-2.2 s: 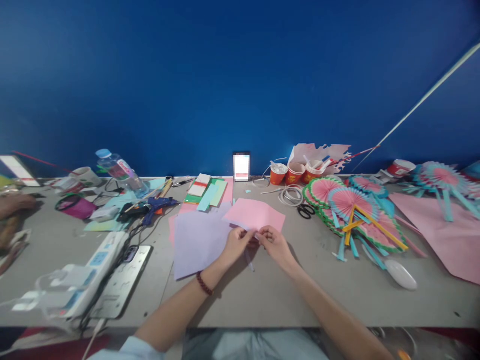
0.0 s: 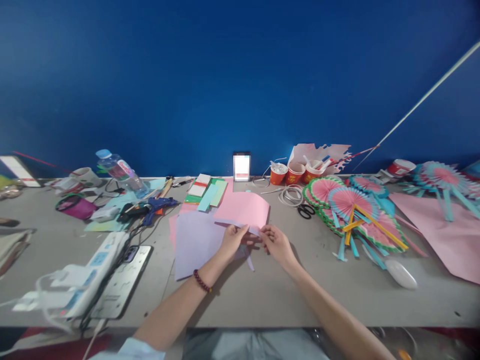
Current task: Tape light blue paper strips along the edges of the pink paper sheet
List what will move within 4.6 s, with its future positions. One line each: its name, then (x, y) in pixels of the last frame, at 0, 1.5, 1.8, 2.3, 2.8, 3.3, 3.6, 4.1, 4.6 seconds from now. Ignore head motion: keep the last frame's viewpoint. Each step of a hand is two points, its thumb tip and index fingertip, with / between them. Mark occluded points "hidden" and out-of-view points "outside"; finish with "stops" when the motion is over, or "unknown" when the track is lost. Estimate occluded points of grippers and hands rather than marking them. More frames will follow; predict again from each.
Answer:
left hand: (253, 225)/(253, 233) (248, 220)/(246, 228) (254, 226)/(252, 233) (256, 229)/(251, 237) (257, 230)/(256, 240) (254, 229)/(249, 245) (256, 229)/(250, 242) (257, 230)/(251, 242) (253, 228)/(249, 236)

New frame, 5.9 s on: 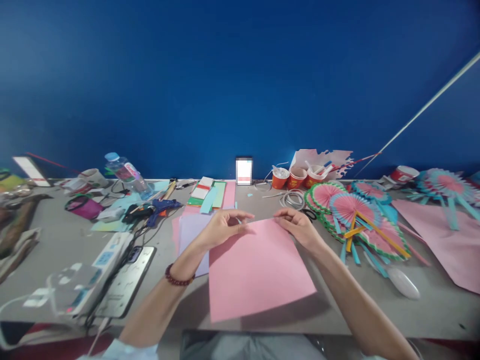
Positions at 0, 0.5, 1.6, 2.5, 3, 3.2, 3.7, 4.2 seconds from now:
pink paper sheet with lavender edge: (257, 266) (256, 252) (292, 206) (276, 226) (278, 230) stops
white double-sided tape roll: (295, 199) (295, 199) (295, 199) (295, 199) (295, 199) (295, 199) (293, 199) (267, 207)
light blue paper strip: hidden (243, 224) (243, 224) (242, 230) (239, 230) (239, 229) (235, 230) (243, 195)
left hand: (252, 228)/(252, 220) (237, 231)/(236, 228) (234, 226)/(237, 221) (242, 236)/(246, 230) (240, 231)/(244, 229) (240, 231)/(242, 229) (240, 231)/(239, 222) (245, 216)/(244, 220)
right hand: (275, 218)/(272, 216) (280, 228)/(278, 224) (324, 217)/(322, 211) (273, 254)/(266, 254) (287, 229)/(280, 224) (302, 212)/(293, 208) (296, 206)/(294, 207) (269, 222)/(268, 221)

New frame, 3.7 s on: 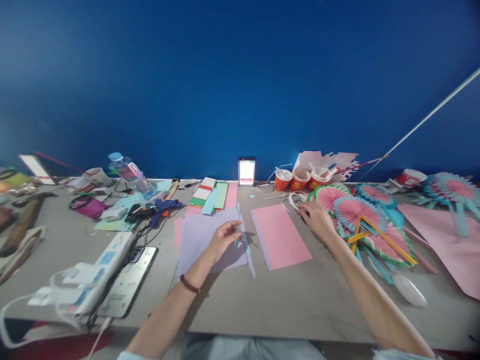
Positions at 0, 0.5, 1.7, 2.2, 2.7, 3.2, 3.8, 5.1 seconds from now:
white double-sided tape roll: (297, 202) (271, 211) (264, 217) (263, 224) (273, 229) (274, 217) stops
light blue paper strip: (239, 235) (251, 203) (259, 211) (264, 211) (260, 196) (263, 177) (251, 168) (261, 174)
left hand: (242, 233)/(242, 224) (248, 219)/(247, 223) (256, 230)/(257, 232) (254, 228)/(258, 232) (246, 217)/(247, 218) (252, 192)/(248, 195) (248, 190)/(246, 194) (255, 198)/(260, 203)
right hand: (299, 209)/(297, 209) (273, 225)/(271, 224) (265, 235)/(261, 231) (267, 234)/(264, 223) (270, 225)/(270, 229) (275, 206)/(273, 208) (259, 200)/(259, 205) (261, 200)/(261, 204)

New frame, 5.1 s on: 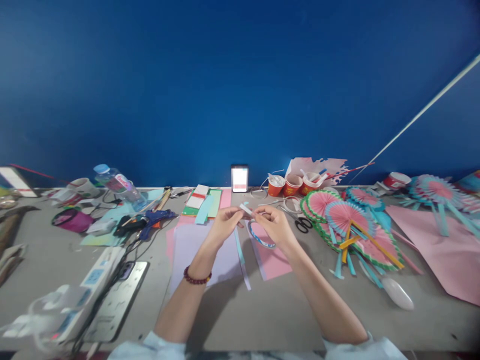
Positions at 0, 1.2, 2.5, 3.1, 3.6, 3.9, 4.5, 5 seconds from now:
left hand: (246, 211)/(252, 216) (247, 207)/(254, 215) (245, 206)/(249, 216) (245, 205)/(248, 217) (251, 211)/(249, 217) (242, 205)/(243, 214) stops

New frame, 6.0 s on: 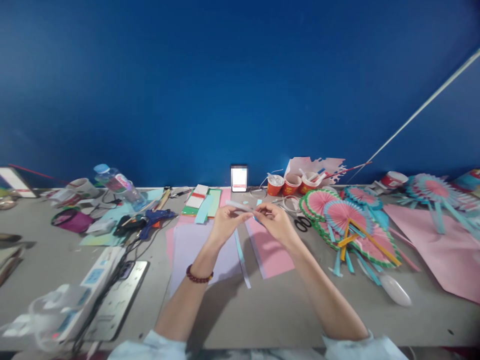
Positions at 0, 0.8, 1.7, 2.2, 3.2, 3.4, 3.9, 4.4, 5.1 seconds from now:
white double-sided tape roll: (259, 217) (257, 219) (255, 211) (255, 211) (253, 208) (253, 207) (253, 206) (254, 203) (255, 197)
light blue paper strip: (239, 206) (235, 202) (240, 207) (240, 207) (234, 202) (237, 203) (238, 205) (246, 209) (240, 244)
left hand: (252, 212)/(251, 211) (248, 207)/(245, 215) (250, 207)/(249, 208) (250, 208)/(250, 209) (247, 206)/(249, 210) (250, 208)/(250, 209) (251, 207)/(249, 208) (256, 214)/(255, 211) (253, 220)/(262, 217)
right hand: (253, 212)/(254, 214) (251, 212)/(251, 210) (255, 213)/(253, 207) (255, 212)/(255, 209) (256, 211)/(254, 207) (257, 211)/(255, 206) (257, 212)/(253, 204) stops

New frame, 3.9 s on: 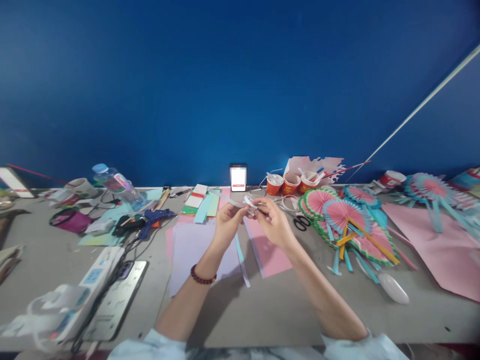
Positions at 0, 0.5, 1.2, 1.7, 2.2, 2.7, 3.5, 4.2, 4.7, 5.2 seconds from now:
white double-sided tape roll: (252, 205) (253, 202) (253, 196) (253, 219) (253, 223) (252, 227) (256, 231) (262, 232) stops
light blue paper strip: (237, 204) (245, 208) (239, 243) (233, 196) (232, 194) (229, 192) (235, 195) stops
left hand: (250, 206)/(248, 207) (255, 213)/(254, 211) (252, 219)/(261, 216) (249, 215)/(253, 212) (246, 214)/(250, 214) (244, 214)/(247, 216) (244, 215)/(247, 217) (245, 220)/(246, 224) stops
right hand: (256, 212)/(252, 203) (257, 212)/(253, 203) (261, 211)/(254, 200) (254, 215)/(251, 204) (255, 216)/(250, 205) (255, 216)/(250, 207) (260, 217)/(254, 208) (263, 219)/(255, 209) (266, 218)/(258, 207) (266, 217)/(259, 207)

